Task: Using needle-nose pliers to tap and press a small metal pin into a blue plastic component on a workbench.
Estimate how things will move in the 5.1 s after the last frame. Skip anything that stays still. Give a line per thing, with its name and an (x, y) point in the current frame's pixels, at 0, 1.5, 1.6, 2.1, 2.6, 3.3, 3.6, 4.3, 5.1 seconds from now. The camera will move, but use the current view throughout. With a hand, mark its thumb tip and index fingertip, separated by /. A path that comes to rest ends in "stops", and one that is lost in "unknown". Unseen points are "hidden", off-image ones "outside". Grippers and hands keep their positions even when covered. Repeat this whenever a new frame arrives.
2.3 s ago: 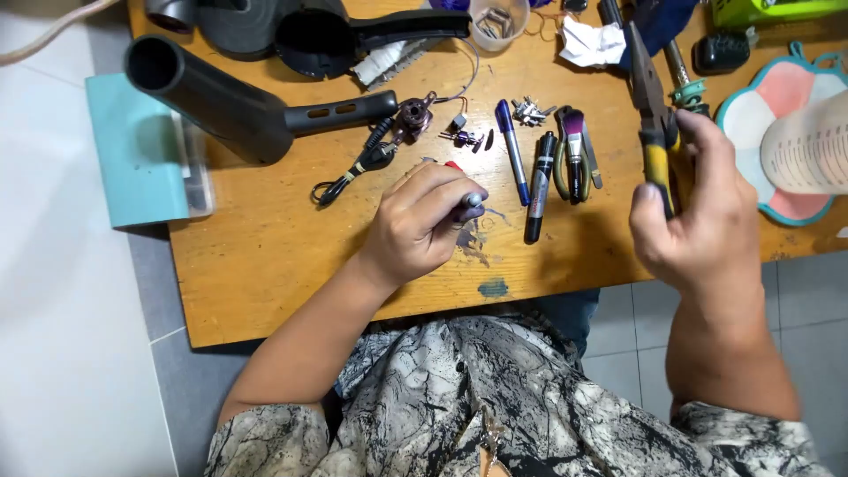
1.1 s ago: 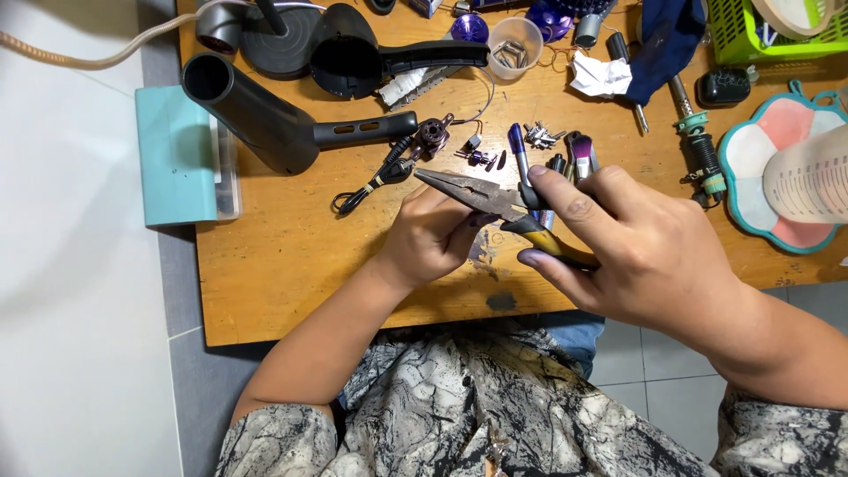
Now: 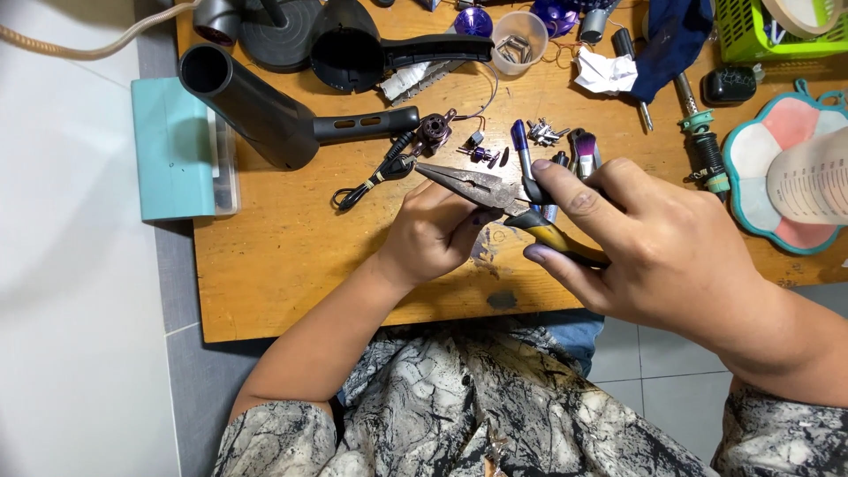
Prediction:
yellow-handled needle-nose pliers: (514, 203) (518, 200) (525, 195) (528, 194) (516, 185) (508, 212) (505, 213) (577, 148) (528, 197)
left hand: (482, 211)/(473, 226) (483, 212)/(495, 206) (480, 214)/(496, 210) (484, 212)/(499, 200) (484, 210)/(495, 196) (483, 217)/(489, 196) (479, 214)/(487, 201) (495, 213)/(491, 194) (486, 214)/(495, 206)
right hand: (534, 248)/(539, 162) (536, 243)/(541, 157) (542, 243)/(553, 155) (539, 243)/(556, 152) (532, 247)/(551, 147) (472, 239)/(490, 190) (475, 236)/(494, 192) (568, 209)/(588, 125) (550, 239)/(553, 153)

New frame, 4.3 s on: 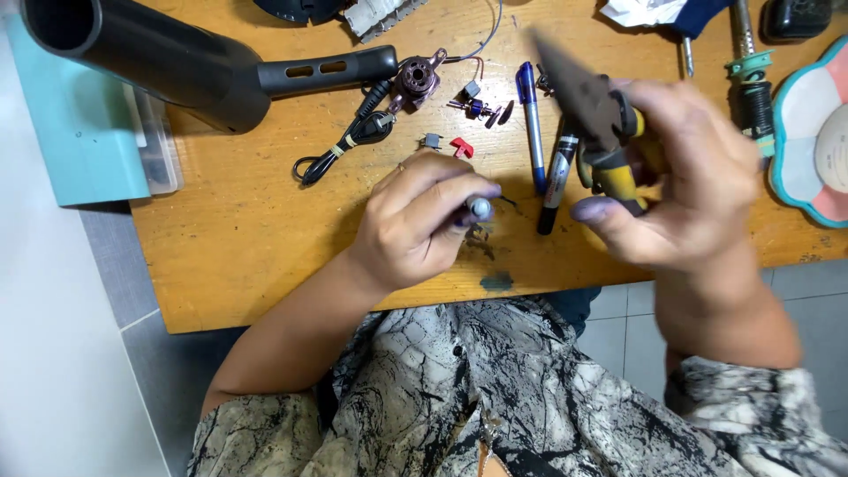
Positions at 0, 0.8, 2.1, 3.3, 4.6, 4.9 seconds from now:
yellow-handled needle-nose pliers: (603, 126) (535, 195) (505, 200) (605, 147) (536, 165) (518, 188)
dark metal pin punch: (477, 208) hidden (449, 221) (469, 204) (466, 206) (460, 215)
left hand: (491, 209)/(488, 184) (481, 204)/(492, 196) (445, 213)/(476, 193) (482, 206)/(484, 182) (473, 215)/(485, 191) (465, 218)/(480, 195)
right hand: (584, 208)/(620, 91) (560, 245)/(573, 141) (475, 229)/(487, 170) (569, 204)/(596, 114) (493, 231)/(519, 148) (474, 211)/(497, 162)

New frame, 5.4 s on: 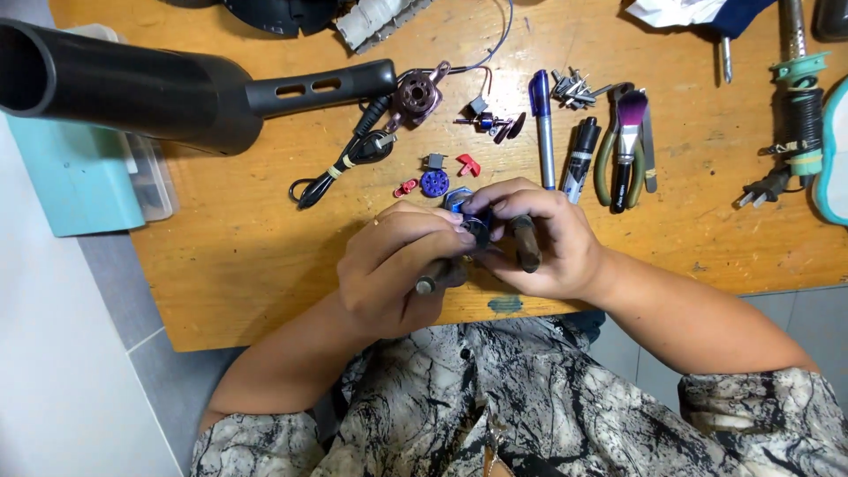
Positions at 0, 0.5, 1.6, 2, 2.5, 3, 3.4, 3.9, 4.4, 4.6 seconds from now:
yellow-handled needle-nose pliers: (526, 241) (530, 243) (552, 250) (629, 192) (522, 223) (510, 227) (508, 226) (541, 213) (537, 210) (538, 220)
dark metal pin punch: (433, 274) (438, 280) (475, 264) (487, 259) (467, 283) (460, 285) (459, 279) (473, 274) hidden hidden
left hand: (443, 280)/(473, 244) (439, 284)/(475, 242) (471, 256)/(460, 266) (479, 254)/(493, 230) (469, 278)/(486, 245) (469, 291)/(481, 242) (465, 278)/(480, 238) (476, 274)/(487, 237) (479, 233)/(483, 227) (485, 251)/(495, 232)
right hand: (472, 251)/(496, 213) (468, 246)/(497, 214) (631, 270)/(609, 185) (579, 267)/(638, 168) (468, 263)/(496, 192) (470, 254)/(491, 199) (463, 253)/(489, 198) (497, 246)/(512, 181) (606, 250)/(572, 160) (612, 245)/(594, 159)

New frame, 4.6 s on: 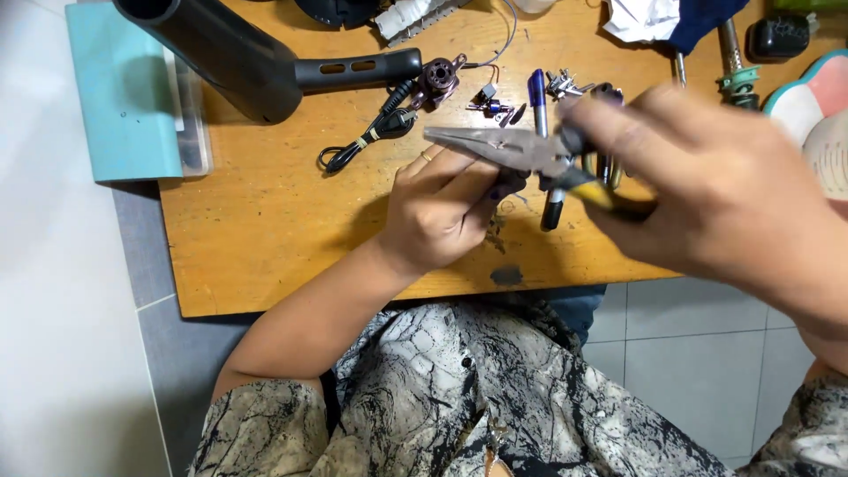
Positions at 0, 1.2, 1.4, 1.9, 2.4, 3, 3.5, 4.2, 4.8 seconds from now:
yellow-handled needle-nose pliers: (546, 158) (535, 178) (535, 177) (581, 160) (552, 172) (630, 118) (551, 174) (549, 182) (691, 175)
dark metal pin punch: hidden (485, 200) (487, 198) (500, 192) (502, 191) (504, 191) (484, 204) (488, 200) hidden
left hand: (503, 182)/(510, 169) (486, 185)/(505, 168) (487, 183)/(507, 165) (500, 187)/(511, 170) (499, 184)/(499, 192) (499, 186)/(509, 162) (494, 193)/(505, 177) (495, 187)/(507, 170) (490, 172)/(507, 155)
right hand: (605, 180)/(591, 95) (484, 206)/(505, 165) (486, 202)/(508, 165) (531, 196)/(566, 130) (594, 207)/(590, 112) (547, 195)/(589, 118) (493, 204)/(517, 164) (485, 202)/(510, 170) (680, 127)/(719, 56)

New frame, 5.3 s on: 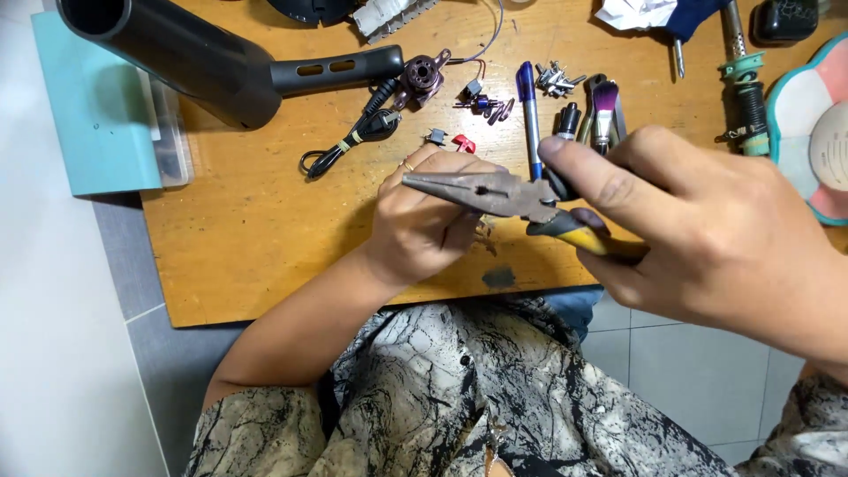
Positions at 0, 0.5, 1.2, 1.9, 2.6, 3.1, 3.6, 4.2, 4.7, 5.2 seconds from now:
yellow-handled needle-nose pliers: (533, 201) (516, 176) (576, 48) (546, 80) (575, 59) (575, 82) (567, 93) (584, 118) (575, 113) (577, 111)
dark metal pin punch: hidden (477, 187) (424, 190) stops
blue cylindrical motor housing: hidden hidden (529, 95) (505, 149) (458, 146) (459, 153) (454, 149) (450, 145) (449, 148) (449, 152)
left hand: (483, 197)/(499, 194) (477, 194)/(483, 158) (415, 214)/(406, 220) (506, 187)/(523, 133) (453, 167)/(461, 127) (450, 170)/(463, 134) (449, 160)/(457, 136) (468, 167)/(437, 137) (472, 168)/(437, 130) (473, 172)/(448, 134)
right hand: (591, 231)/(559, 146) (478, 220)/(493, 145) (553, 89)/(533, 81) (526, 146)/(502, 149) (547, 119)/(526, 95) (522, 156)/(520, 112) (513, 163)/(511, 115) (501, 201)/(521, 139) (499, 197)/(514, 142) (506, 193)/(520, 139)

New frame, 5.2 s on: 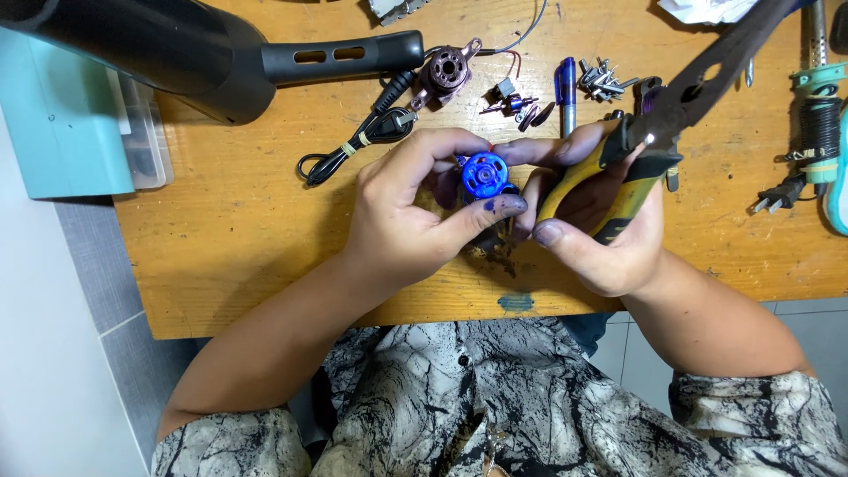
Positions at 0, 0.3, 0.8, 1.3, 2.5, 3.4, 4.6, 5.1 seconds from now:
yellow-handled needle-nose pliers: (647, 139) (663, 145) (685, 164) (702, 182) (694, 90) (709, 78) (701, 80) (700, 83)
dark metal pin punch: (460, 236) (460, 236) (460, 236) (460, 236) (460, 236) (417, 260) (499, 257) (501, 261)
blue cylindrical motor housing: (482, 176) (488, 185) (491, 185) (494, 177) (512, 215) stops
left hand: (510, 201)/(482, 154) (514, 206)/(488, 152) (510, 213)/(489, 156) (496, 210)/(488, 160) (483, 249)/(451, 189) (421, 292)/(460, 262) (485, 239)/(517, 228) (485, 243)/(516, 226)
right hand: (547, 228)/(570, 166) (554, 231)/(582, 169) (565, 245)/(596, 182) (562, 236)/(612, 181) (589, 165)/(607, 112) (599, 148)/(619, 102) (599, 156)/(615, 105) (598, 160)/(614, 109)

